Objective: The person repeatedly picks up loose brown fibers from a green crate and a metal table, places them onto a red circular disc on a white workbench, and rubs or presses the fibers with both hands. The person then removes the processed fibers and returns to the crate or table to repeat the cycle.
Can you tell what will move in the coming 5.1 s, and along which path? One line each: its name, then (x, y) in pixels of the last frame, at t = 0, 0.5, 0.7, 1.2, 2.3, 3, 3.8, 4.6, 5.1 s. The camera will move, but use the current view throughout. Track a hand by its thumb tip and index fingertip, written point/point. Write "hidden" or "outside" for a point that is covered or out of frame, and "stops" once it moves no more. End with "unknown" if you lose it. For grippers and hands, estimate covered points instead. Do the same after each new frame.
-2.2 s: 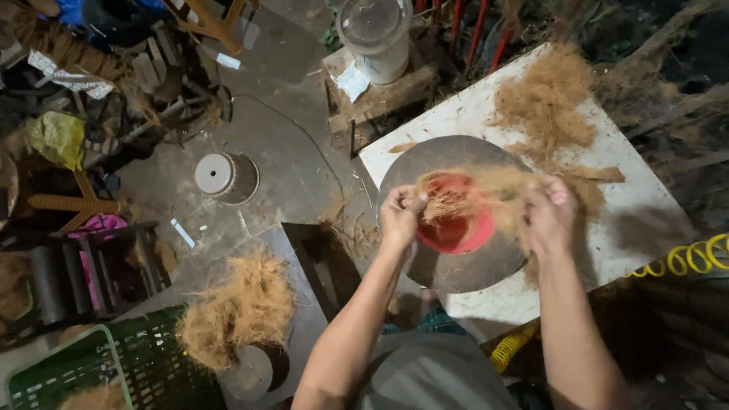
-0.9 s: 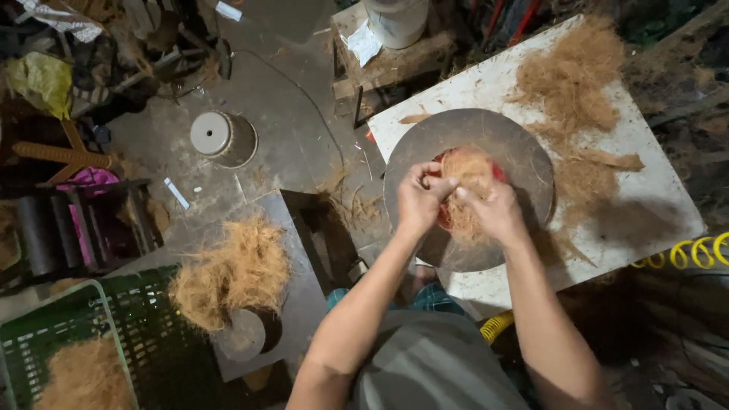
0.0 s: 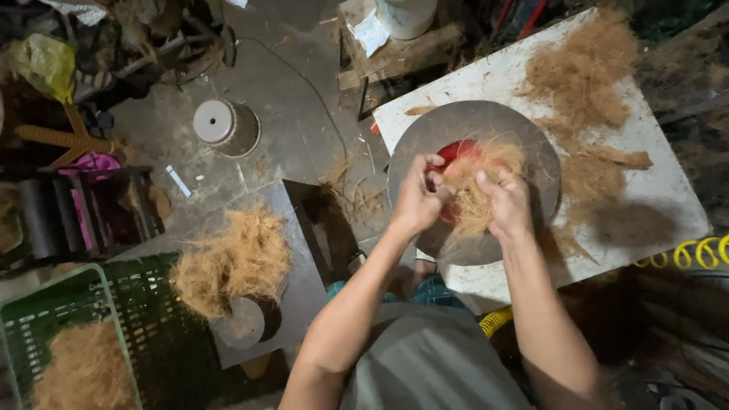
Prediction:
small bunch of brown coconut fibers: (481, 182) (561, 167) (530, 156) (450, 208) (258, 216) hidden hidden hidden hidden
small tuft of coarse brown fiber: hidden (385, 178) (450, 229) hidden (289, 288) (198, 386) (224, 327) hidden hidden
left hand: (454, 190)/(443, 165) (366, 184)/(369, 174) (426, 214)/(434, 212) (431, 201)/(435, 198) (264, 301)/(263, 303) outside (260, 285)/(257, 275) (246, 268)/(228, 256) (252, 260)/(253, 255)
right hand: (481, 170)/(482, 169) (572, 159)/(584, 148) (540, 147)/(538, 136) (451, 230)/(451, 212) (264, 232)/(265, 210) outside (366, 243)/(366, 238) (225, 243)/(219, 215) (242, 249)/(245, 242)

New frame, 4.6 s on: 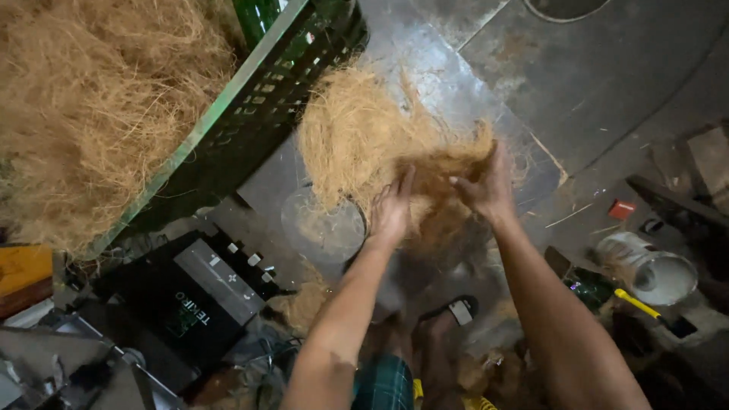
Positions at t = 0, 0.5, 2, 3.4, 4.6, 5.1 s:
large bunch of brown coconut fibers: (444, 182) (437, 190) outside outside outside outside
left hand: (406, 208)/(412, 170) (414, 199)/(421, 193) outside outside outside outside
right hand: (447, 179)/(494, 137) (447, 213)/(459, 208) outside outside outside outside

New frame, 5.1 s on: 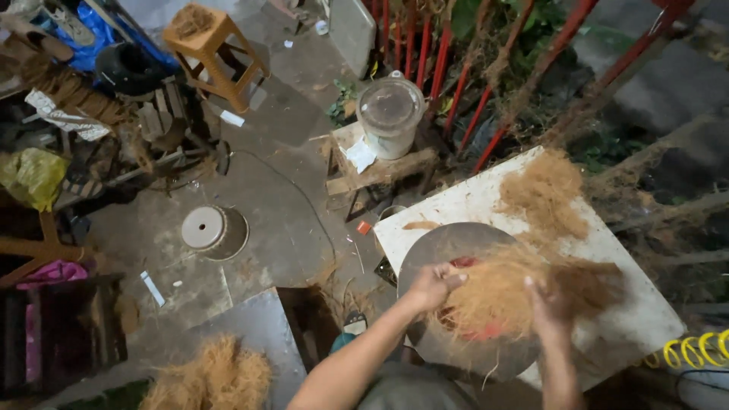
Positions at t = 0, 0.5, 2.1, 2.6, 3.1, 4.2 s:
large bunch of brown coconut fibers: (497, 294) (463, 292) (482, 280) (482, 280) (488, 272) (475, 273)
left hand: (468, 275)/(458, 285) (446, 269)/(440, 263) (474, 308)/(469, 278) (481, 303)/(476, 277) (459, 295)/(456, 268) (462, 281)/(469, 274)
right hand: (528, 280)/(534, 287) (591, 280)/(596, 287) unknown

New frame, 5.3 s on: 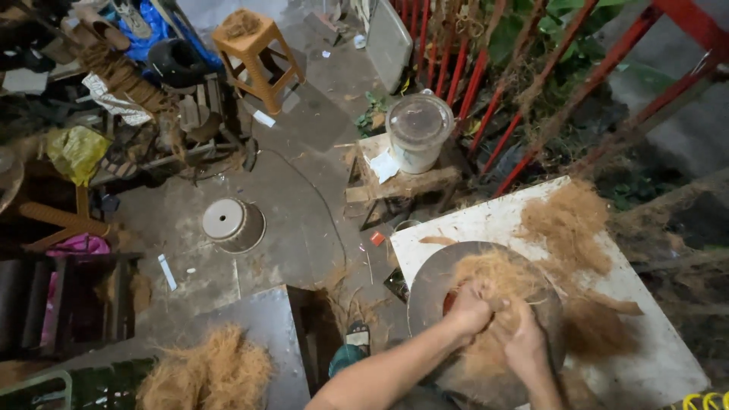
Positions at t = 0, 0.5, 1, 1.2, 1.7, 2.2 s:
large bunch of brown coconut fibers: (497, 302) (514, 300) (521, 301) (522, 289) (546, 302) (540, 297)
left hand: (505, 303)/(500, 296) (499, 288)/(499, 283) (493, 301)/(491, 289) (476, 276)/(476, 277) (470, 282)/(469, 284) (450, 277)/(457, 274)
right hand: (488, 323)/(513, 293) (534, 302)/(557, 302) (527, 293)/(538, 297) (542, 293)/(555, 290) (578, 299)/(604, 308) (562, 319)/(565, 317)

